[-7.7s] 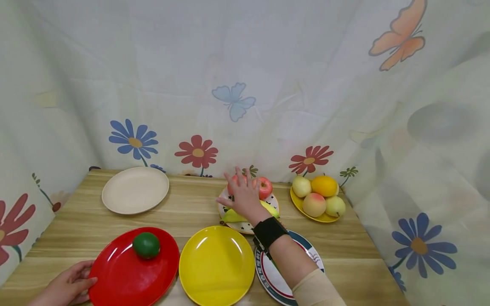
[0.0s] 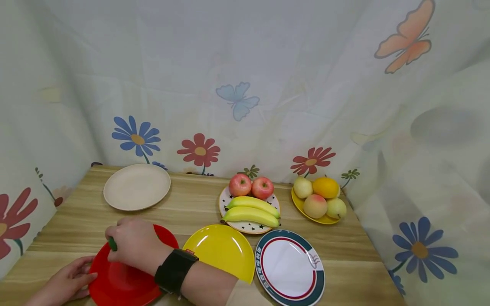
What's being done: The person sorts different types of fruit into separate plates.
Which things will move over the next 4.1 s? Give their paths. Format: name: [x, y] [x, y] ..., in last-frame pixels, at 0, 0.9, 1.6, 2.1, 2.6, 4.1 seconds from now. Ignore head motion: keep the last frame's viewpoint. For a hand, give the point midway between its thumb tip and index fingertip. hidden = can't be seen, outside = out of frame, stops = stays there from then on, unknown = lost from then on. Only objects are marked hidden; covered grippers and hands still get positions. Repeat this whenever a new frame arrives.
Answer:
green avocado: [113, 243] [104, 265] [103, 272] stops
right hand: [117, 248] [105, 268] [107, 273] [107, 270] [106, 275] [108, 271]

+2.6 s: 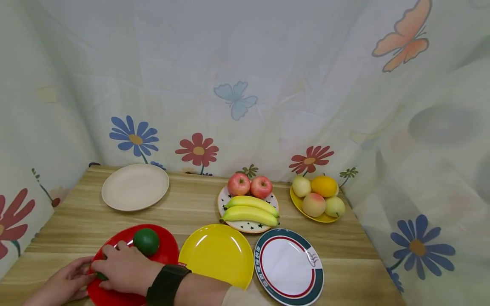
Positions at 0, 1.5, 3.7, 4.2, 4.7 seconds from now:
green avocado: [103, 275] [103, 274] [121, 267] stops
right hand: [105, 276] [107, 272] [257, 201] [260, 204] [249, 210]

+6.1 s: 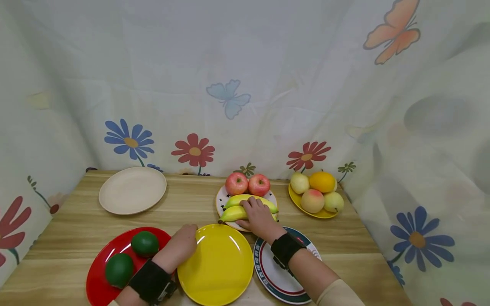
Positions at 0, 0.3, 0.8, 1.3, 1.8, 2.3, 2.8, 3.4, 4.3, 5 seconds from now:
yellow banana: [245, 212] [244, 213] [245, 213] [245, 213] [243, 212] [242, 205] [242, 206] [238, 209] [223, 228] [219, 237]
right hand: [242, 211] [242, 211] [241, 211] [241, 211] [241, 211] [243, 205] [241, 206] [237, 209] [224, 226] [222, 234]

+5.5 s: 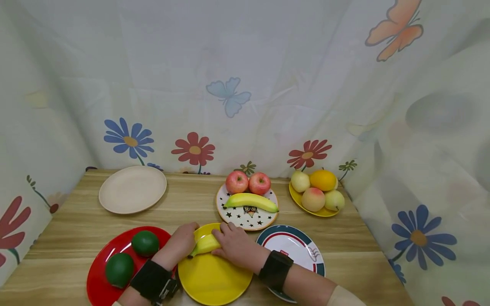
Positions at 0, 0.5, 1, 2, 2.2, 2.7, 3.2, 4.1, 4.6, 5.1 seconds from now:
right hand: [218, 240] [217, 239] [217, 239] [244, 202] [246, 200] [246, 199] [245, 200] stops

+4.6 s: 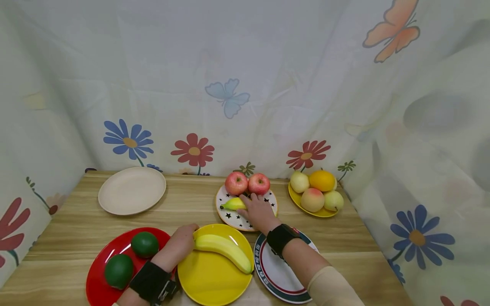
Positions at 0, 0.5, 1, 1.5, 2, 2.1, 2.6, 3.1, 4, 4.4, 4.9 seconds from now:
yellow banana: [243, 204] [242, 204] [240, 202] [244, 202] [244, 202] [243, 203] [241, 204] [232, 213] [216, 239] [208, 253] [202, 264]
right hand: [243, 201] [242, 202] [241, 202] [245, 203] [245, 204] [244, 204] [243, 204] [233, 213] [219, 239] [214, 253] [206, 263]

